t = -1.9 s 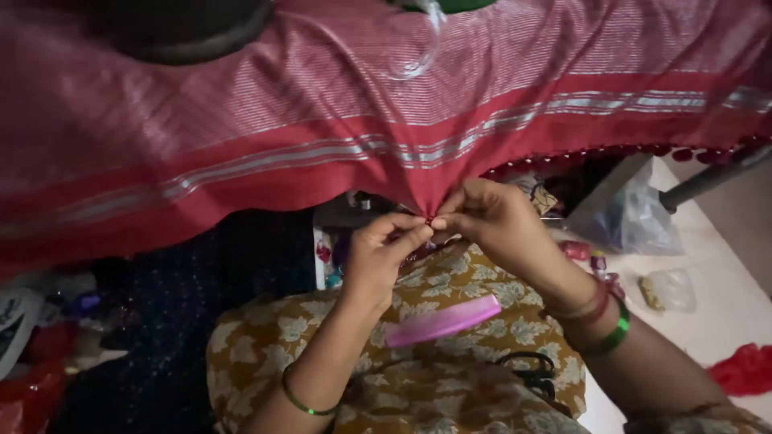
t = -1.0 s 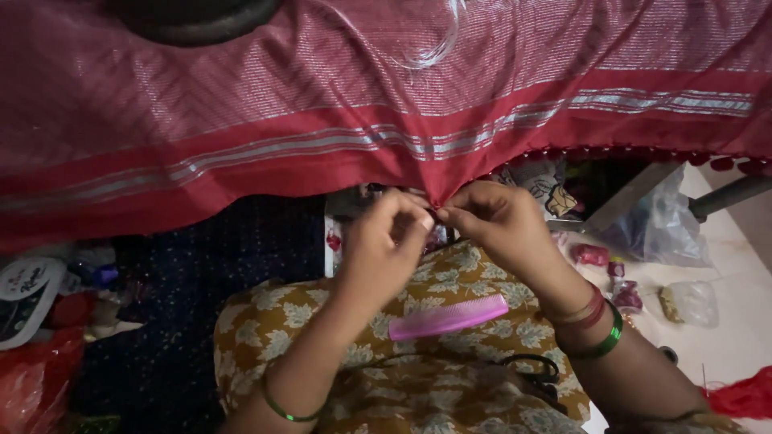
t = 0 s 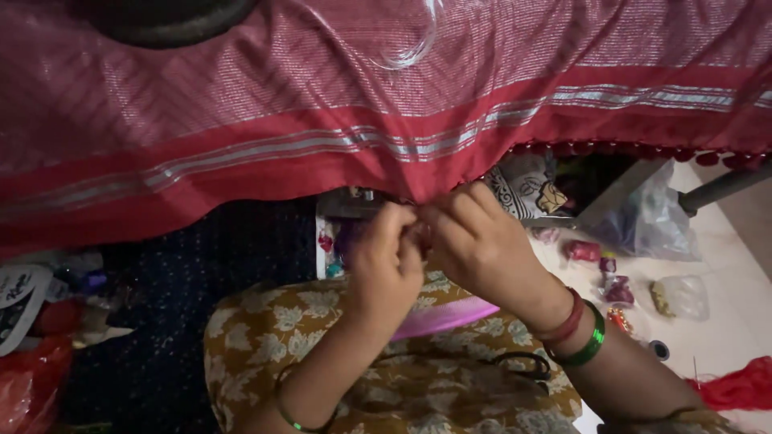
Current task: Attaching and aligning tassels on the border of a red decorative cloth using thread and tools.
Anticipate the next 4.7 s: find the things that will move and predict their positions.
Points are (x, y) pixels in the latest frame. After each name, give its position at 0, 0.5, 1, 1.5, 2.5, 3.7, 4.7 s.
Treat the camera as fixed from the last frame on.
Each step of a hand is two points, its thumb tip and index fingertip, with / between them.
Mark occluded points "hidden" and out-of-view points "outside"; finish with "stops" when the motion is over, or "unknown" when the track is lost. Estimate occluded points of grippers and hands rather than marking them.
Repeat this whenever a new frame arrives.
black-handled scissors: (513, 371) (513, 371) (513, 371) (513, 371) (513, 371) (513, 371) (491, 354)
needle with dark red thread bundle: (422, 241) (438, 253) (430, 244) (421, 234) (430, 249) (433, 230) (410, 250)
red cloth with silver stripes: (380, 96) (394, 97) (399, 96) (389, 94) (375, 88) (391, 92) (367, 91)
short silver thread: hidden hidden hidden (425, 219) (419, 204) (450, 221) (420, 210)
left hand: (412, 229)/(412, 220) (420, 251)/(425, 242) (417, 228)/(447, 194) (412, 211)/(402, 219) (419, 219)/(417, 218) (427, 227)/(421, 224) (417, 227)/(410, 226)
right hand: (435, 241)/(422, 208) (448, 199)/(438, 192) (449, 226)/(451, 219) (465, 235)/(440, 222) (439, 219)/(434, 206) (489, 225)/(490, 225) (504, 363)/(492, 346)

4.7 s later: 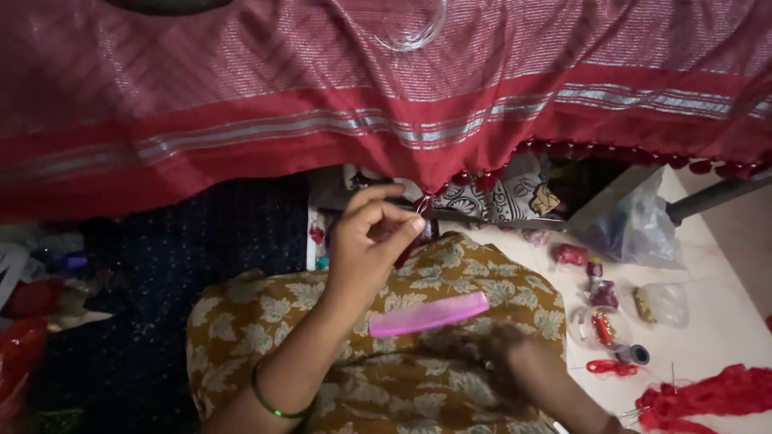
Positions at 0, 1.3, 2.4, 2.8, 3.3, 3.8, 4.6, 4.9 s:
black-handled scissors: (482, 353) (517, 306) (554, 257) (518, 233) (509, 277) (462, 355) stops
needle with dark red thread bundle: (410, 246) (400, 224) (425, 216) (416, 229) (395, 266) (411, 282) (434, 267) (442, 261)
red cloth with silver stripes: (380, 80) (340, 87) (356, 82) (346, 85) (346, 85) (346, 85) (390, 95) (390, 102)
short silver thread: (422, 206) (404, 193) hidden hidden hidden hidden hidden hidden
left hand: (418, 223)/(411, 222) (391, 203)/(380, 206) (426, 197)/(435, 198) (420, 211)/(431, 214) (397, 255)/(404, 260) (403, 257)/(419, 262) (425, 195)/(438, 188) (416, 214)/(422, 207)
right hand: (495, 362)/(484, 345) (535, 368)/(549, 361) (582, 322)/(589, 278) (532, 282)/(544, 247) (527, 320)/(528, 290) (439, 330)/(422, 298) (467, 258)/(472, 239) (441, 231)/(437, 229)

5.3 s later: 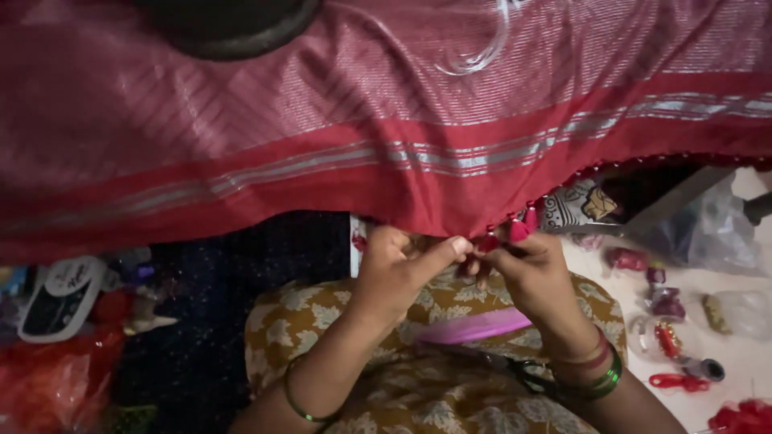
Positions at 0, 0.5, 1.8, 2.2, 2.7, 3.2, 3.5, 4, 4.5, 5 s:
needle with dark red thread bundle: (470, 259) (464, 253) (442, 264) (461, 256) (461, 247) (487, 205) (498, 237) (452, 235) (447, 238) (471, 256)
red cloth with silver stripes: (422, 111) (404, 110) (397, 111) (407, 109) (410, 112) (408, 110) (410, 115) (401, 111) (397, 109) (399, 126)
left hand: (458, 245)/(463, 242) (452, 244)/(458, 244) (448, 224)/(455, 249) (471, 214)/(482, 238) (462, 213)/(483, 226) (460, 210)/(470, 224) (459, 241)/(464, 237) (448, 231)/(465, 231) (434, 224)/(431, 206) (446, 207)/(438, 237)
right hand: (488, 251)/(475, 250) (489, 245)/(476, 242) (473, 248)/(494, 240) (491, 221)/(502, 220) (525, 184)/(531, 181) (586, 165)/(599, 152) (620, 199)/(620, 188) (503, 265)/(477, 255) (465, 222)/(453, 234) (500, 289)/(488, 303)

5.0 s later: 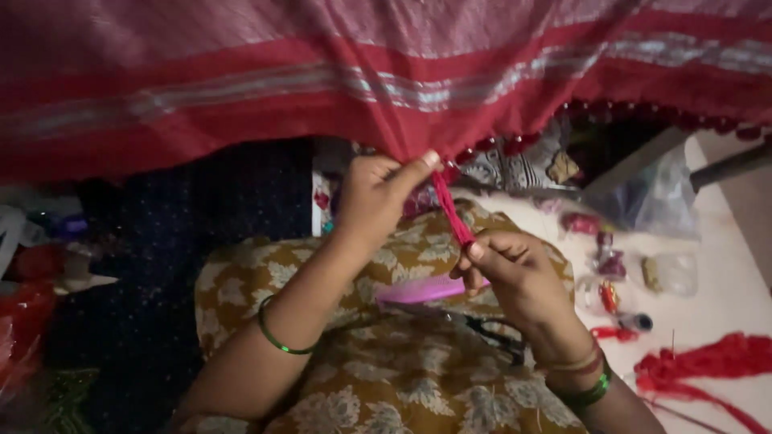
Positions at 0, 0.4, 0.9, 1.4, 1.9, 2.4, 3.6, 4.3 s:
pink plastic comb: (429, 289) (429, 289) (441, 303) (499, 298) (645, 367) (640, 299) (546, 298) (546, 298)
needle with dark red thread bundle: (452, 212) (497, 278) (444, 284) (376, 232) (582, 271) (538, 302) (471, 266) (500, 211)
red cloth with silver stripes: (386, 58) (415, 94) (415, 94) (415, 94) (415, 94) (415, 94) (415, 94) (434, 31)
left hand: (430, 160)/(420, 192) (433, 264)/(437, 259) (422, 291)/(426, 288) (360, 215)/(363, 210) (580, 255)/(577, 250) (512, 302)/(510, 304) (467, 278)/(470, 255) (442, 166)/(439, 147)
right hand: (480, 246)/(467, 260) (496, 305)/(491, 279) (472, 286)/(470, 280) (530, 330)/(528, 323) (659, 370)/(642, 365) (622, 339)/(626, 330) (486, 281)/(480, 258) (500, 221)/(494, 190)

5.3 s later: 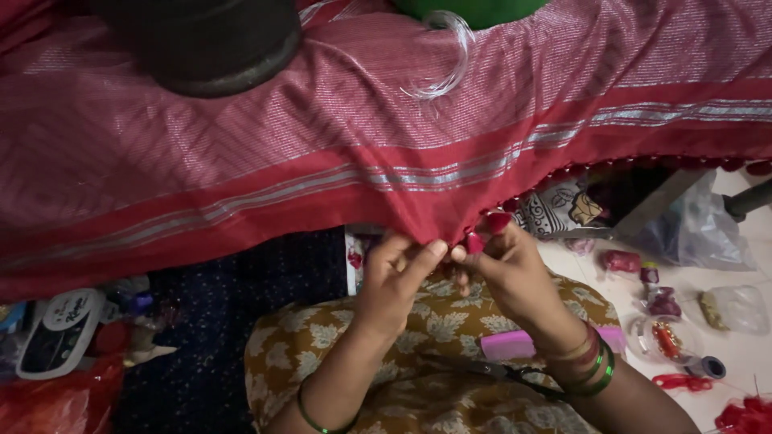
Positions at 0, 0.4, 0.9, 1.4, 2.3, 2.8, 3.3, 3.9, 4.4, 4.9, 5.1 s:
needle with dark red thread bundle: (452, 263) (450, 264) (453, 266) (449, 252) (440, 254) (444, 252) (454, 267) (476, 265) (445, 257) (438, 260) (436, 260)
red cloth with silver stripes: (392, 133) (396, 132) (401, 134) (398, 134) (391, 130) (391, 134) (395, 118) (394, 127) (390, 132) (386, 130) (378, 147)
left hand: (440, 250)/(445, 243) (442, 251)/(443, 246) (448, 243)/(457, 258) (444, 228)/(459, 239) (437, 255)/(455, 255) (385, 233)/(382, 229) (447, 226)/(450, 241) (451, 241)/(454, 248) (440, 251)/(456, 253) (420, 255)/(404, 236) (439, 244)/(430, 260)
right hand: (460, 251)/(461, 245) (511, 258)/(503, 245) (471, 249)/(475, 245) (505, 209)/(518, 205) (479, 309)/(462, 294) (446, 233)/(437, 239) (464, 246)/(448, 256) (496, 282)/(484, 297) (452, 284)/(445, 293) (443, 231)/(437, 234) (449, 254)/(442, 264)

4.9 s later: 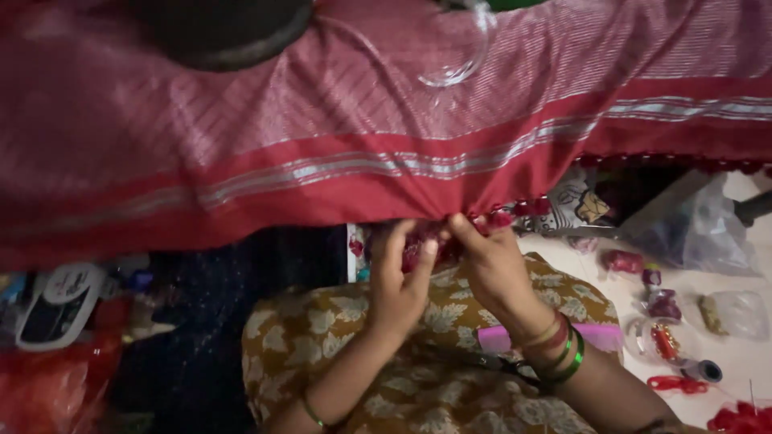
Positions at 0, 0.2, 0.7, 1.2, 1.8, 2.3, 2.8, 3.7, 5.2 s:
pink plastic comb: (549, 338) (549, 338) (534, 334) (513, 248) (517, 289) (439, 301) stops
needle with dark red thread bundle: (448, 250) (446, 249) (425, 251) (427, 243) (433, 246) (437, 244) (455, 248) (444, 246) (436, 242)
red cloth with silver stripes: (402, 118) (390, 139) (381, 164) (374, 136) (390, 110) (389, 106) (385, 113) (363, 124) (367, 121)
left hand: (429, 242)/(414, 222) (449, 232)/(439, 249) (431, 223)/(438, 227) (431, 222)/(438, 230) (441, 216)/(448, 212) (437, 236)/(446, 233) (451, 229)/(457, 231) (451, 229)/(452, 230) (423, 228)/(434, 225)
right hand: (454, 220)/(448, 223) (459, 244)/(451, 254) (545, 351)/(525, 318) (512, 250)/(484, 234) (500, 300)/(508, 291) (459, 223)/(449, 213) (467, 226)/(450, 235) (500, 55)/(489, 58) (667, 288)/(645, 249)

